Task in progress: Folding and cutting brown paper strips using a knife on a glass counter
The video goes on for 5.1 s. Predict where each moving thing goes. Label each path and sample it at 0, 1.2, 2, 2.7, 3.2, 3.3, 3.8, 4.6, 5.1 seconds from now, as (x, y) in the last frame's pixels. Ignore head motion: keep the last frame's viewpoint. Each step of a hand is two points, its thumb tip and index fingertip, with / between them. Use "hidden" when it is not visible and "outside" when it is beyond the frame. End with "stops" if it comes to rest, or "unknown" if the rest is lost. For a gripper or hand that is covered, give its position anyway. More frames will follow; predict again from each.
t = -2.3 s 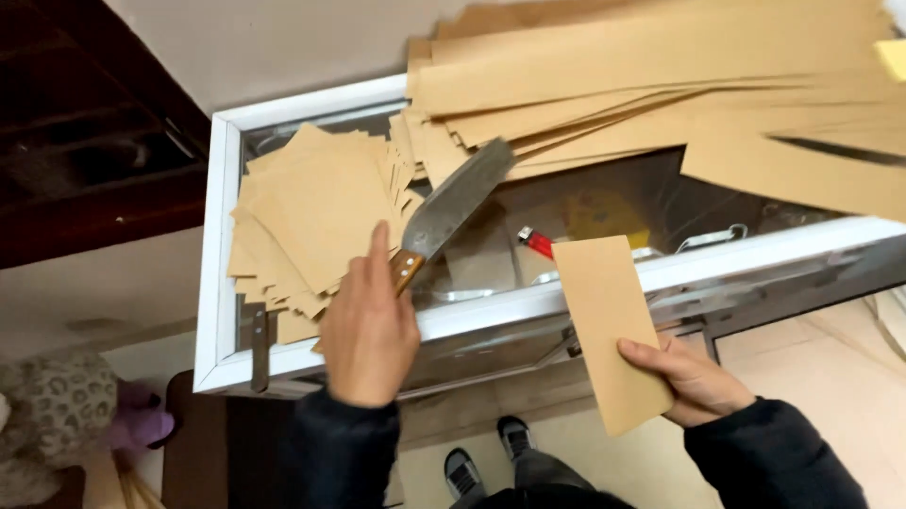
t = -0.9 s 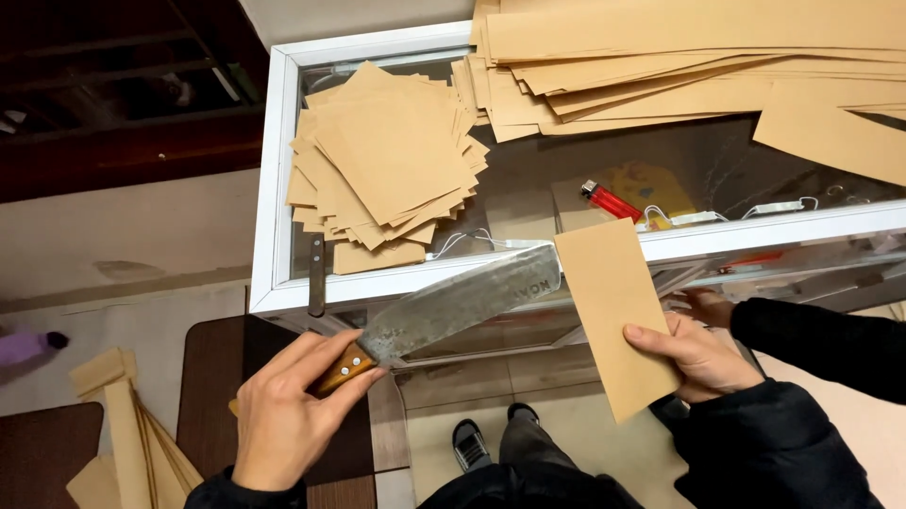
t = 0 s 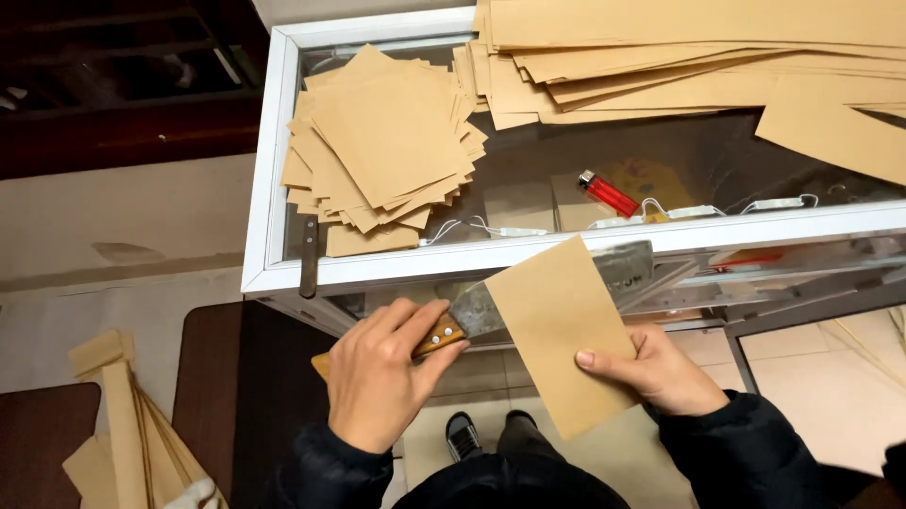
large knife with wooden handle: (478, 311) (478, 335) (457, 338) (491, 329) (529, 324) (531, 323) (494, 330) (491, 304) (521, 202)
folded brown paper piece: (563, 336) (567, 353) (610, 356) (640, 374) (619, 380) (616, 382) (642, 395) (633, 427) (623, 375)
left hand: (465, 343)/(444, 310) (460, 368)/(442, 325) (431, 378)/(413, 330) (460, 366)/(447, 323) (514, 362)/(499, 318) (519, 361)/(504, 316) (465, 367)/(453, 324) (462, 347)/(446, 295) (488, 254)/(479, 211)
right hand: (581, 359)/(571, 360) (590, 371)/(585, 381) (633, 374)/(623, 379) (666, 393)/(648, 391) (642, 399)/(626, 400) (641, 402)/(627, 403) (669, 412)/(664, 416) (665, 446)/(655, 450) (643, 394)/(622, 394)

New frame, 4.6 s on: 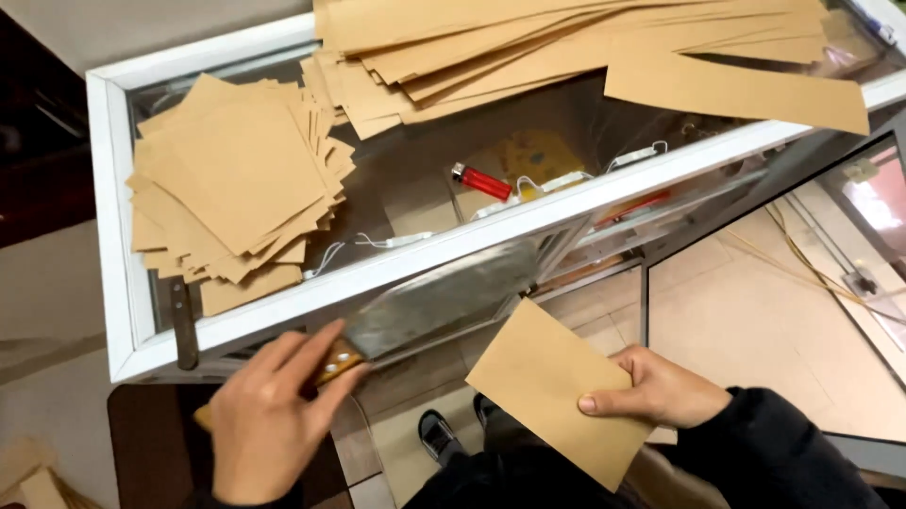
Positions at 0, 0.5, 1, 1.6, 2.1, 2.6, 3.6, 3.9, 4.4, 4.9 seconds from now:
large knife with wooden handle: (385, 322) (396, 211) stops
folded brown paper piece: (562, 392) (545, 346) (538, 343) (422, 265) (259, 167) (280, 159) stops
brown paper strip: (736, 91) (736, 91) (736, 91) (736, 91) (736, 91) (736, 91) (711, 98) (698, 105) (690, 97) (560, 114)
left hand: (365, 374)/(336, 326) (375, 270)/(355, 229) (386, 256)/(360, 221) (396, 296)/(348, 259) (244, 172)/(131, 141) (490, 157)/(478, 128) (640, 108)/(630, 103) (614, 128)/(607, 123) (603, 128)/(586, 108) (458, 134)/(433, 131)
right hand: (584, 407)/(579, 412) (558, 363)/(542, 367) (547, 354)/(529, 359) (507, 289)/(484, 307) unknown

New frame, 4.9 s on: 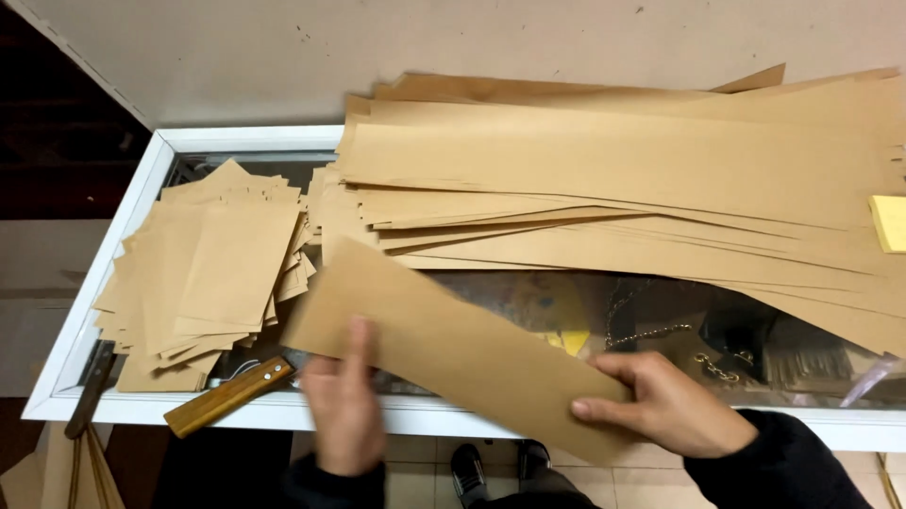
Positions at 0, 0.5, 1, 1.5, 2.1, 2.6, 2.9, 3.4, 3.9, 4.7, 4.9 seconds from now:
brown paper strip: (460, 353) (509, 319) (566, 337) (568, 340) (567, 339) (566, 338) (566, 339) (566, 342) (564, 345) (580, 339) (585, 336)
left hand: (363, 324)/(357, 301) (392, 318)/(399, 304) (557, 374)/(590, 330) (612, 387)/(597, 339) (511, 369)/(509, 319) (510, 367)/(511, 320) (509, 369)/(512, 322) (510, 369)/(512, 323) (509, 370)/(512, 326) (571, 380)/(549, 320) (572, 378)/(547, 321)
right hand: (573, 407)/(568, 396) (637, 339)/(644, 351) (624, 343)/(619, 352) (612, 340)/(624, 359) (618, 348)/(627, 365) (620, 349)/(633, 366) (620, 349)/(637, 366) (621, 348)/(630, 367) (622, 350)/(624, 364) (606, 340)/(599, 315) (553, 355)/(556, 302)

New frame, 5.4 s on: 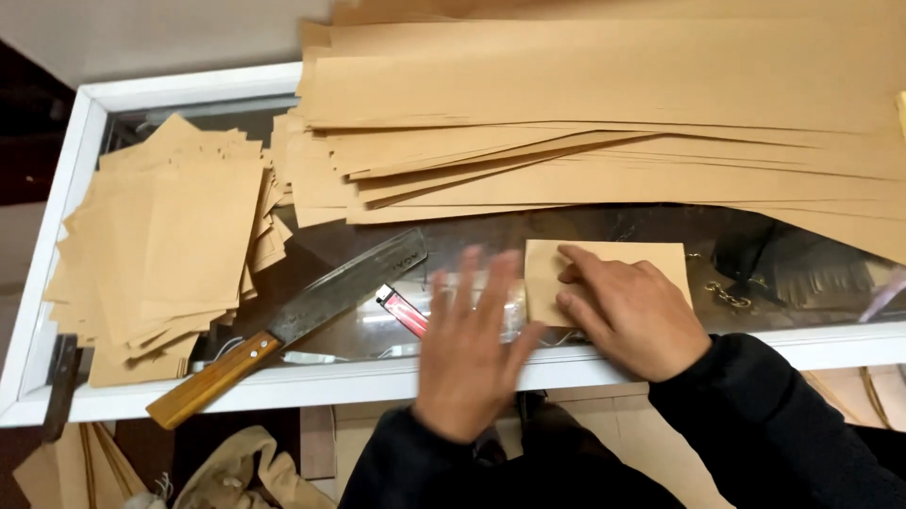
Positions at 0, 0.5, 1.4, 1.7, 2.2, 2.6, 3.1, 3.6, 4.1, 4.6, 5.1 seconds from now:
brown paper strip: (603, 280) (612, 278) (613, 274) (609, 277) (611, 284) (614, 282) (607, 280) (605, 282) (601, 286) (627, 302) (526, 295)
red lighter: (403, 311) (440, 296) (530, 242) (526, 211) (535, 311) (514, 307) (532, 219) (466, 298) (461, 306) stops
left hand: (538, 323)/(509, 260) (449, 308)/(404, 261) (523, 254)/(527, 244) (518, 223)/(518, 207) (529, 322)/(532, 307) (515, 323)/(504, 285) (517, 241)/(522, 225) (458, 314)/(435, 261) (557, 288)/(513, 246) (565, 291)/(570, 262) (454, 267)/(458, 277)
right hand: (559, 301)/(563, 256) (556, 319)/(549, 285) (550, 318)/(552, 291) (550, 322)/(549, 293) (558, 324)/(549, 295) (566, 312)/(559, 291) (578, 291)/(562, 288) (641, 263)/(626, 256) (766, 196)/(726, 202) (638, 302)/(625, 221) (552, 304)/(553, 309)

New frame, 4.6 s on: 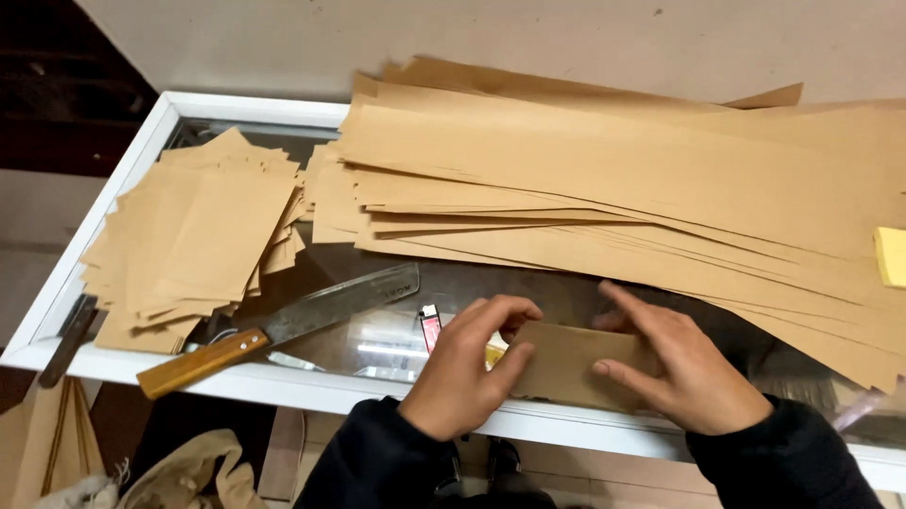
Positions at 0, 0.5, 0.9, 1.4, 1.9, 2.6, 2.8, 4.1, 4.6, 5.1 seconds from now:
large knife with wooden handle: (286, 325) (286, 325) (294, 327) (283, 333) (376, 266) (409, 272) (406, 274) (411, 305) (464, 291) (414, 303)
brown paper strip: (583, 368) (492, 343) (543, 256) (612, 229) (639, 233) (628, 255) (612, 256) (613, 309) (574, 309) (595, 314)
left hand: (526, 345)/(535, 319) (429, 303)/(431, 313) (256, 362)/(229, 324) (249, 386)/(223, 350) (350, 324)/(318, 284) (380, 312)/(358, 277) (382, 316)/(357, 281) (382, 343)/(361, 299) (442, 325)/(418, 282) (389, 342)/(365, 299)
right hand: (597, 371)/(597, 294) (517, 357)/(520, 363) (559, 271)/(552, 279) (621, 249)/(608, 250) (651, 247)/(630, 254) (648, 269)/(631, 277) (631, 274)/(617, 280) (632, 321)/(623, 332) (593, 323)/(578, 326) (612, 327)/(598, 329)

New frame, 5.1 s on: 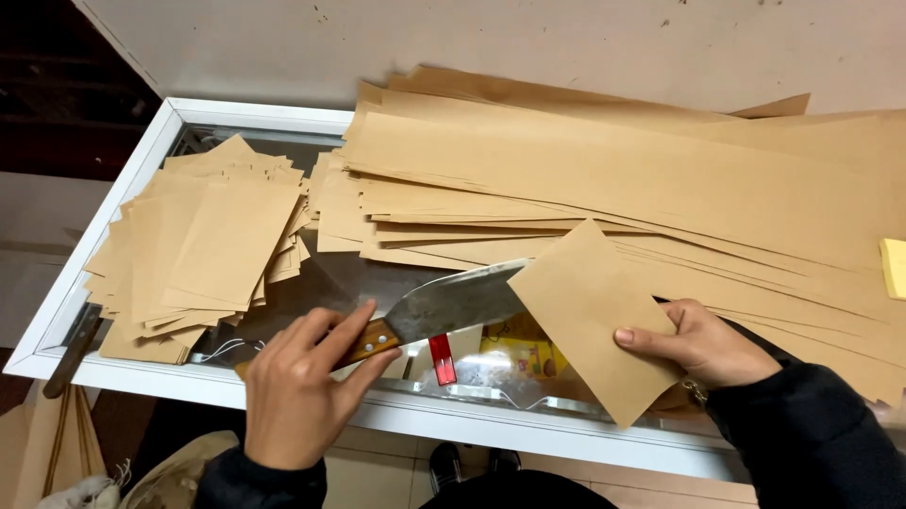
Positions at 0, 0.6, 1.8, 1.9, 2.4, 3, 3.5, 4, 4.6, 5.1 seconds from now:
large knife with wooden handle: (420, 312) (462, 311) (458, 320) (445, 319) (319, 282) (349, 289) (342, 299) (342, 299) (346, 294) (322, 300)
brown paper strip: (600, 321) (565, 333) (569, 359) (574, 359) (597, 346) (554, 302) (443, 329) (204, 252) (232, 257) (232, 257)
left hand: (395, 351)/(372, 307) (443, 348)/(420, 302) (433, 361)/(411, 309) (417, 361)/(396, 309) (313, 330)/(275, 305) (354, 333)/(318, 311) (403, 394)/(363, 333) (171, 295)/(104, 254) (352, 355)/(317, 298) (319, 362)/(297, 322)
right hand: (618, 335)/(603, 336) (583, 347)/(574, 359) (591, 370)/(587, 381) (600, 371)/(595, 381) (621, 365)/(610, 379) (578, 322)/(545, 330) (493, 374)/(463, 365) (486, 373)/(458, 369) (489, 392)/(459, 385) (564, 227)/(550, 214)

